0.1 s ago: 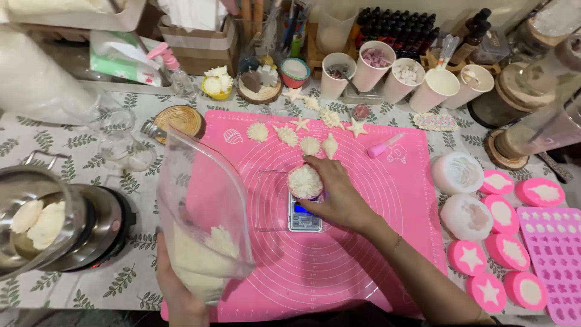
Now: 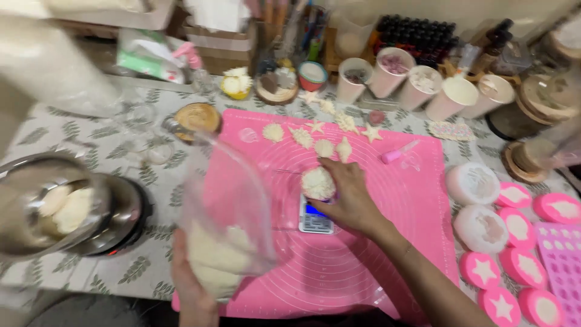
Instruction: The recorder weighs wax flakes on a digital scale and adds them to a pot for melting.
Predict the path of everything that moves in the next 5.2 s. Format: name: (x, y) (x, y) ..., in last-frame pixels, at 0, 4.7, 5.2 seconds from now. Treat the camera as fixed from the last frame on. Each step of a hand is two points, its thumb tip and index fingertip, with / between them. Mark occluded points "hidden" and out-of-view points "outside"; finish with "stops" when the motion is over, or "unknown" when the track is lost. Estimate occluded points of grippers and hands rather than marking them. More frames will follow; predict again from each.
small pink silicone cup: (319, 185) (364, 193) (371, 195)
right hand: (311, 204)/(319, 161) (374, 178)/(376, 179) (297, 216)/(316, 187)

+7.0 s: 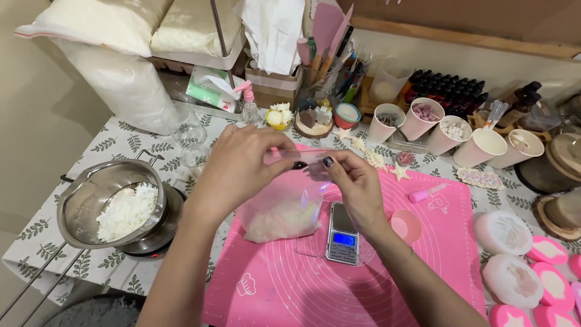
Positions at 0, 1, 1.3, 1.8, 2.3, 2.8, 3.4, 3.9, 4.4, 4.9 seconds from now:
clear zip bag of wax flakes: (283, 200) (276, 208) (273, 212) (271, 212) (279, 217) (278, 249) (284, 242) (267, 226) (287, 236) (281, 237)
left hand: (293, 165)/(287, 157) (256, 174)/(250, 173) (215, 191)/(208, 188) (245, 221)/(236, 193) (243, 222)/(245, 211) (250, 210)/(265, 238) (252, 207)/(259, 240) (230, 202)/(208, 199) (264, 197)/(260, 215) (257, 196)/(259, 208)
right hand: (331, 162)/(322, 160) (331, 163)/(322, 162) (329, 160)/(320, 158) (306, 187)/(297, 193) (312, 200)/(305, 188) (284, 274)/(270, 220) (294, 262)/(286, 201) (305, 193)/(291, 188) (277, 194)/(266, 197) (271, 194)/(261, 194)

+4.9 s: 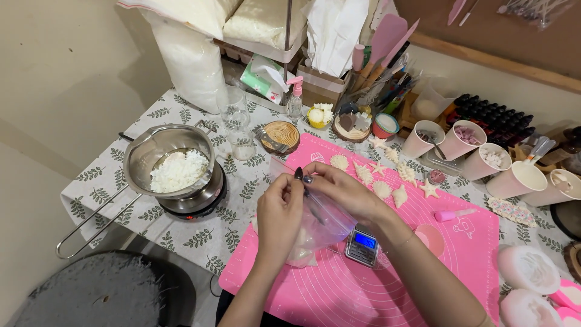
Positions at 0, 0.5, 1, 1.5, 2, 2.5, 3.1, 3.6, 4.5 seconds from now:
clear zip bag of wax flakes: (313, 223) (311, 230) (307, 226) (311, 230) (309, 226) (305, 216) (300, 209) (306, 196) (316, 192)
left hand: (298, 180)/(298, 191) (305, 180)/(296, 194) (298, 182)/(297, 194) (301, 197)/(293, 203) (291, 194)/(287, 207) (296, 197)/(305, 204) (281, 199)/(289, 220) (278, 235)/(256, 180) (295, 222)/(306, 216)
right hand: (310, 181)/(300, 180) (312, 189)/(305, 188) (308, 189)/(302, 188) (311, 189)/(311, 192) (310, 196)/(309, 199) (309, 195)/(299, 195) (350, 172)/(333, 156) (305, 236)/(304, 218) (344, 213)/(330, 204)

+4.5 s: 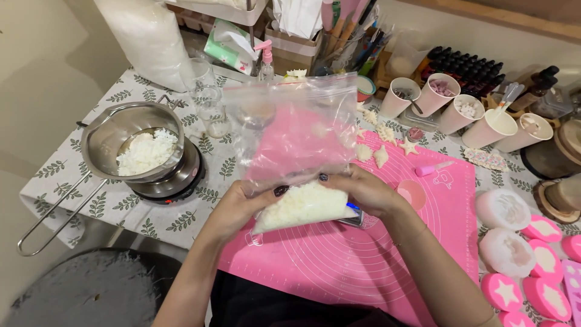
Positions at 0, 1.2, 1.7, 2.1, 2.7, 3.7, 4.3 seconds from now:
clear zip bag of wax flakes: (295, 163) (291, 180) (297, 197) (292, 203) (287, 202) (282, 205) (279, 206)
left hand: (276, 196)/(286, 189) (275, 215)/(282, 192) (279, 234)/(279, 201) (268, 223)/(277, 201) (263, 204)/(266, 190) (265, 207)/(262, 207) (264, 206)/(264, 197)
right hand: (325, 182)/(311, 175) (326, 203)/(316, 174) (322, 188)/(311, 182) (324, 187)/(310, 185) (326, 188)/(322, 181) (291, 189)/(290, 184) (284, 188)/(284, 185)

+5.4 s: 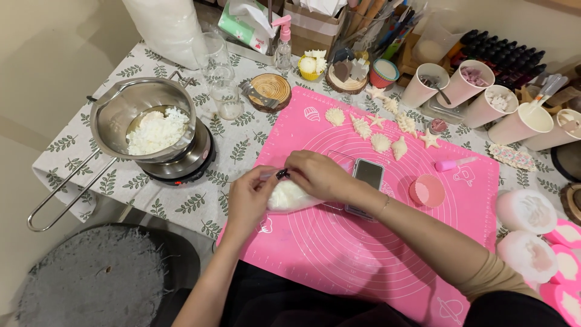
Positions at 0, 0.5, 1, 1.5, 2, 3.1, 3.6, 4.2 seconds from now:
clear zip bag of wax flakes: (290, 193) (307, 188) (296, 183) (304, 179) outside hidden hidden hidden
small pink silicone cup: (427, 191) (427, 191) (427, 191) (427, 191) (427, 191) (437, 195) (450, 199) (450, 199)
left hand: (277, 176)/(279, 170) (276, 176)/(276, 173) (268, 173)/(272, 177) (290, 196)/(288, 173) outside (399, 217)/(378, 139) (337, 179)/(316, 155) (342, 183)/(334, 174)
right hand: (292, 175)/(292, 170) (339, 171)/(341, 168) (326, 209)/(321, 177) (321, 178)/(327, 138) (379, 136)/(378, 115) (447, 197)/(454, 181) (394, 214)/(393, 202) (379, 233)/(375, 215)

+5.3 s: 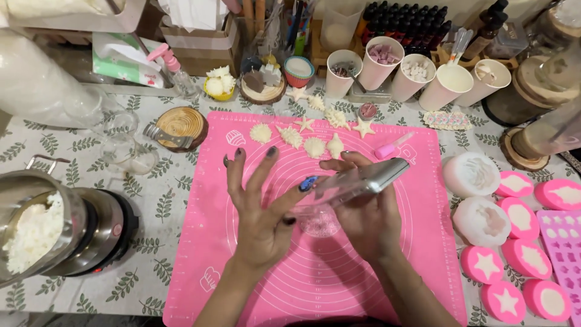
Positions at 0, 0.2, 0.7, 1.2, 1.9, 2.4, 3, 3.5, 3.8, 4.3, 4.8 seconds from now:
silver digital pocket scale: (359, 184) (332, 167) (327, 160) (335, 152) (314, 160) (311, 171) (317, 206) (470, 178) (408, 203) (411, 218) (411, 218)
left hand: (299, 206)/(308, 191) (276, 181)/(275, 146) (313, 218)/(297, 176) (307, 233)/(293, 193) (316, 279)/(326, 223) (262, 165)/(216, 121) (271, 214)/(271, 173) (301, 196)/(272, 157) (245, 221)/(208, 190) (193, 229)/(168, 208) (186, 225)/(172, 216)
right hand: (383, 171)/(340, 162) (365, 163)/(334, 153) (352, 164)/(332, 151) (360, 156)/(342, 139) (343, 154)/(325, 144) (337, 162)/(316, 158) (337, 202)/(315, 186) (503, 177)/(456, 161) (423, 204)/(424, 189) (327, 202)/(327, 180) (283, 205)/(287, 180)

